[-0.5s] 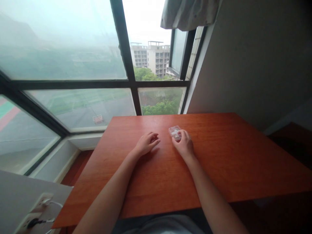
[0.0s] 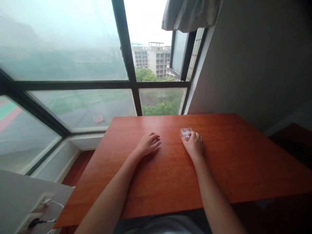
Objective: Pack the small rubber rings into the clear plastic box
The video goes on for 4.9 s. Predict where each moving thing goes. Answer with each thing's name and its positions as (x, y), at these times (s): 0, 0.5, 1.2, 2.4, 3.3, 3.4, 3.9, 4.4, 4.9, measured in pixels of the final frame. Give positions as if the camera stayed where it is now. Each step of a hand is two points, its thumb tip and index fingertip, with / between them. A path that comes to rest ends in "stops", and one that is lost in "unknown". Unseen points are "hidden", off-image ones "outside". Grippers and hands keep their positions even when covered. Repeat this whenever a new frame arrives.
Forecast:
clear plastic box base: (187, 135) (187, 135) (187, 135) (187, 135) (184, 134) (180, 133) (165, 140) (162, 141) (141, 135)
clear plastic box lid: (187, 133) (188, 133) (188, 133) (188, 133) (184, 132) (180, 131) (166, 138) (164, 140) (168, 140)
bunch of small rubber rings: (187, 135) (187, 136) (187, 136) (187, 136) (184, 135) (181, 134) (166, 141) (155, 138) (141, 135)
left hand: (160, 142)/(160, 140) (162, 145)/(165, 142) (162, 148)/(165, 146) (162, 147)/(164, 147) (164, 146)/(166, 143) (165, 145)/(165, 138) (169, 149)/(166, 132) (165, 151)/(166, 136) (142, 139)/(142, 127)
right hand: (184, 137)/(188, 135) (166, 144)/(162, 143) (166, 146)/(162, 146) (166, 146)/(162, 146) (182, 135)/(184, 128) (179, 136)/(181, 128) (164, 144)/(164, 131) (162, 145)/(163, 132) (164, 143)/(164, 133)

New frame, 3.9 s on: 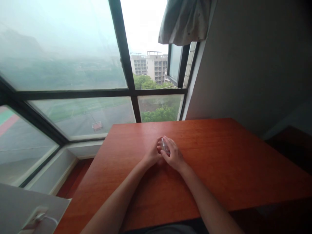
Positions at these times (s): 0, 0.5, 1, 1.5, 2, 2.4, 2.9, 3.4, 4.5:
clear plastic box base: (164, 146) (161, 148) (140, 142) (130, 138) (130, 134) (153, 144) (148, 138) stops
clear plastic box lid: (165, 145) (163, 146) (166, 146) (166, 146) (169, 144) (171, 147) (168, 149) (157, 146) (149, 152)
bunch of small rubber rings: (165, 148) (153, 145) (140, 143) (135, 146) (132, 146) stops
left hand: (169, 156)/(165, 139) (164, 158)/(165, 143) (141, 146)/(141, 134) (131, 145)/(134, 132) (135, 138)/(131, 127) (156, 148)/(152, 136) (146, 143)/(143, 133) (140, 140)/(142, 133) (170, 161)/(172, 160)
right hand: (163, 151)/(163, 138) (161, 152)/(162, 139) (163, 150)/(163, 140) (164, 150)/(163, 140) (169, 145)/(166, 139) (174, 141)/(170, 141) (174, 144)/(173, 146) (166, 150)/(163, 143) (171, 148)/(167, 149)

